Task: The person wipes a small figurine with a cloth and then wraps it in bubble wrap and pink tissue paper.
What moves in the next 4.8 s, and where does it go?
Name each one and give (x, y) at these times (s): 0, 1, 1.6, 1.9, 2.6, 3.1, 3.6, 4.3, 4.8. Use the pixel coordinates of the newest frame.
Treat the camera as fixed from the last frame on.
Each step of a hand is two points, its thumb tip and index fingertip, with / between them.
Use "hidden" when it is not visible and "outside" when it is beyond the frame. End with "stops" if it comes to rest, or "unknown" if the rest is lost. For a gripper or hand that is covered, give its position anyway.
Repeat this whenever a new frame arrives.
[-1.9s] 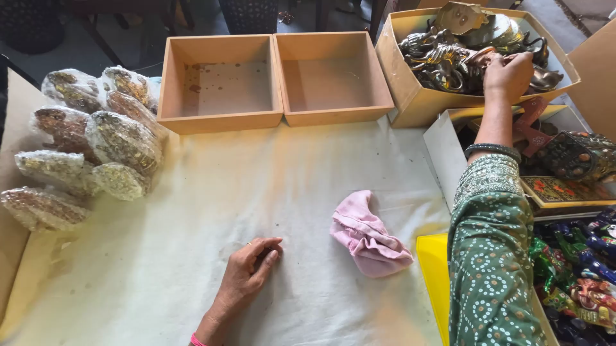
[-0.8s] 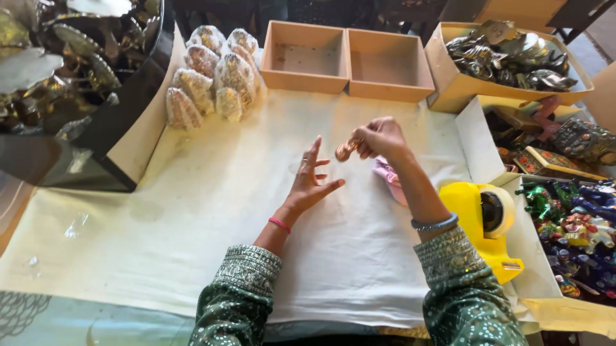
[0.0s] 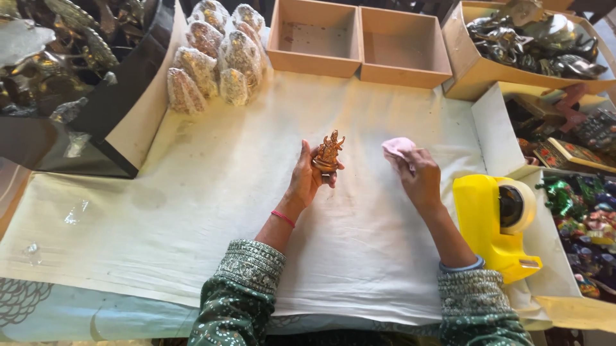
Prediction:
small copper figurine: (328, 155) (326, 142) (317, 155) (307, 149) (321, 145) (313, 150) (317, 158) (313, 154) (313, 146)
pink cloth: (398, 149) (317, 151) (335, 160) (328, 177) (325, 159) (323, 166) (334, 183) (333, 159) (322, 158)
left hand: (303, 140)/(337, 150) (297, 142)/(329, 141) (292, 142)/(324, 152) (282, 142)/(313, 147) (305, 147)/(324, 141) (288, 148)/(318, 148) (289, 145)/(317, 146) (290, 144)/(318, 153) (294, 146)/(313, 164)
right hand: (395, 161)/(398, 151) (321, 175)/(314, 161) (334, 162)/(333, 140) (330, 178)/(326, 167) (324, 179)/(318, 162) (325, 179)/(318, 171) (328, 168)/(323, 159) (329, 169)/(328, 157) (324, 179)/(315, 161)

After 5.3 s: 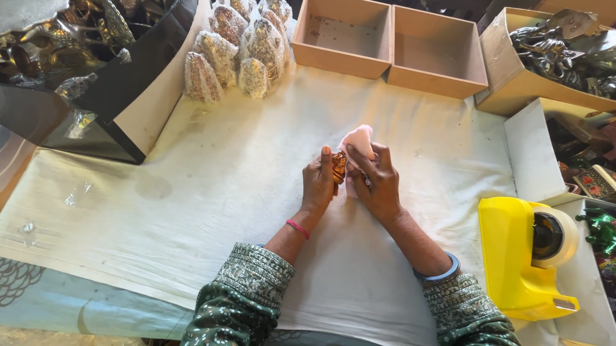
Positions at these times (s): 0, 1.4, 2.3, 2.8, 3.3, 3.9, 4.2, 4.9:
small copper figurine: (338, 166) (345, 169) (339, 161) (338, 162) (334, 160) (343, 154) (349, 150) (349, 151)
pink cloth: (357, 147) (366, 161) (353, 183) (358, 168) (352, 166) (354, 179) (358, 182) (364, 161)
left hand: (327, 148)/(341, 168) (326, 148)/(340, 158) (320, 146)/(337, 158) (320, 147)/(336, 161) (316, 146)/(333, 160) (320, 149)/(340, 148) (344, 163)/(347, 149) (349, 166)/(345, 143)
right hand: (351, 166)/(350, 146) (346, 174)/(361, 163) (353, 166)/(352, 153) (346, 172)/(356, 157) (345, 176)/(347, 157) (344, 177)/(349, 154) (348, 173)/(356, 155) (353, 168)/(360, 150)

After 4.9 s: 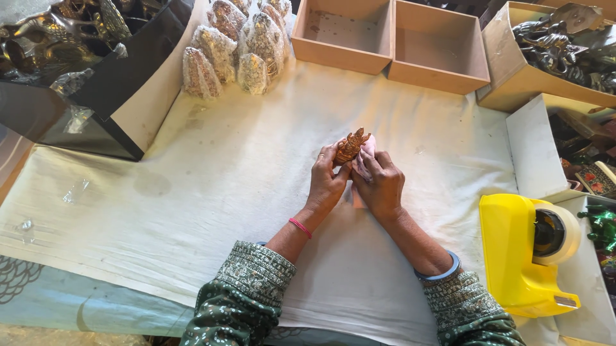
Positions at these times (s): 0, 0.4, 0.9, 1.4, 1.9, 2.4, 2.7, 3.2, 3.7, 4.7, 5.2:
small copper figurine: (349, 147) (343, 147) (347, 159) (351, 155) (345, 161) (336, 174) (336, 174) (332, 172) (327, 172) (346, 151) (340, 149)
pink cloth: (365, 158) (373, 158) (359, 166) (366, 151) (362, 156) (352, 150) (348, 151) (346, 155) (343, 161) (359, 166) (358, 162)
left hand: (350, 162)/(345, 139) (341, 159)/(342, 140) (343, 167)/(325, 141) (348, 164)/(357, 147) (339, 158)/(338, 138) (321, 140)/(351, 168) (317, 139)/(355, 160) (312, 136)/(351, 151) (307, 137)/(346, 139) (346, 159)/(352, 147) (341, 155)/(344, 145)
right hand: (353, 165)/(361, 146) (369, 157)/(370, 153) (340, 178)/(351, 151) (349, 166)/(363, 154) (347, 171)/(358, 153) (351, 168)/(346, 145) (352, 166)/(345, 148) (348, 178)/(341, 159) (347, 183)/(338, 169) (357, 159)/(357, 148) (345, 170)/(354, 154)

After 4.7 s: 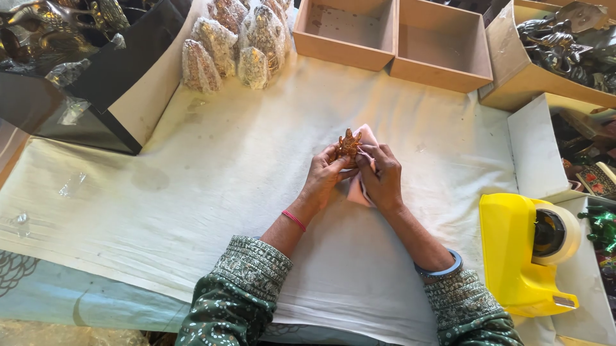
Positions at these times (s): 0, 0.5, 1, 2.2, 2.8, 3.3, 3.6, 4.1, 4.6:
pink cloth: (362, 163) (361, 159) (361, 158) (340, 160) (360, 169) (352, 167) (360, 156) (359, 155) (351, 162)
left hand: (349, 157)/(355, 144) (344, 152)/(347, 142) (348, 161)/(345, 141) (329, 141)/(347, 160) (342, 152)/(345, 140) (340, 151)/(343, 138) (344, 157)/(346, 138) (347, 155)/(348, 141) (335, 152)/(338, 139)
right hand: (360, 157)/(360, 146) (347, 167)/(357, 152) (357, 161)/(358, 138) (337, 179)/(336, 165) (361, 164)/(355, 147) (352, 177)/(349, 159) (358, 167)/(360, 136) (356, 174)/(355, 136) (354, 175)/(349, 150)

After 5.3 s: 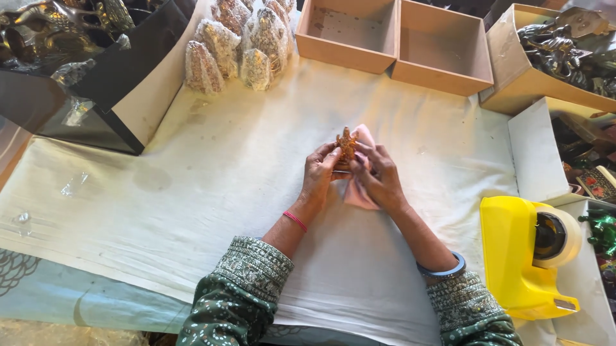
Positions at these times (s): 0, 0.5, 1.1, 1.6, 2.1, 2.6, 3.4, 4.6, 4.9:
small copper figurine: (345, 151) (348, 148) (338, 148) (347, 149) (344, 140) (347, 159) (343, 164) (346, 192) (338, 168)
pink cloth: (361, 165) (366, 157) (368, 150) (355, 181) (349, 148) (355, 151) (357, 159) (362, 181) (355, 166)
left hand: (337, 149)/(347, 144) (338, 147)/(346, 144) (328, 146)/(338, 141) (343, 150)/(347, 136) (337, 145)/(345, 142) (343, 155)/(350, 139) (335, 145)/(357, 160) (349, 162)/(366, 164) (324, 143)/(351, 156)
right hand: (356, 162)/(357, 146) (349, 167)/(360, 148) (356, 161)/(362, 144) (350, 170)/(352, 154) (342, 166)/(353, 141) (352, 173)/(352, 147) (342, 178)/(356, 143) (347, 180)/(359, 165) (345, 176)/(354, 143)

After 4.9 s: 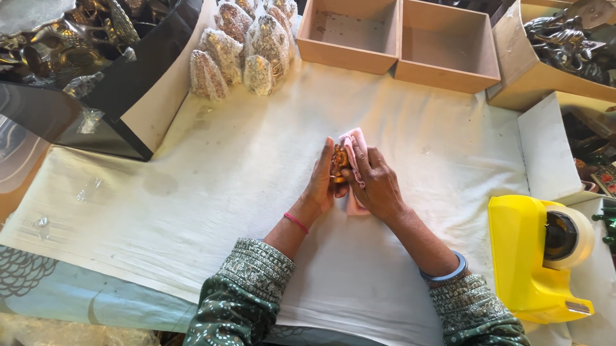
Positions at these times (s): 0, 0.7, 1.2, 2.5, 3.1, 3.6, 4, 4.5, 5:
pink cloth: (355, 161) (344, 163) (357, 174) (345, 164) (352, 158) (351, 161) (346, 164) (351, 161) (341, 174)
left hand: (324, 139)/(352, 152) (322, 138)/(340, 137) (341, 150)/(357, 137) (324, 142)/(341, 136) (320, 139)/(346, 146) (319, 140)/(350, 151) (317, 138)/(353, 142) (327, 140)/(340, 141) (329, 140)/(340, 145)
right hand: (346, 171)/(354, 139) (344, 181)/(341, 170) (358, 160)/(355, 151) (346, 187)/(339, 170) (353, 172)/(351, 148) (351, 182)/(347, 157) (346, 188)/(338, 158) (345, 169)/(344, 152) (333, 187)/(328, 169)

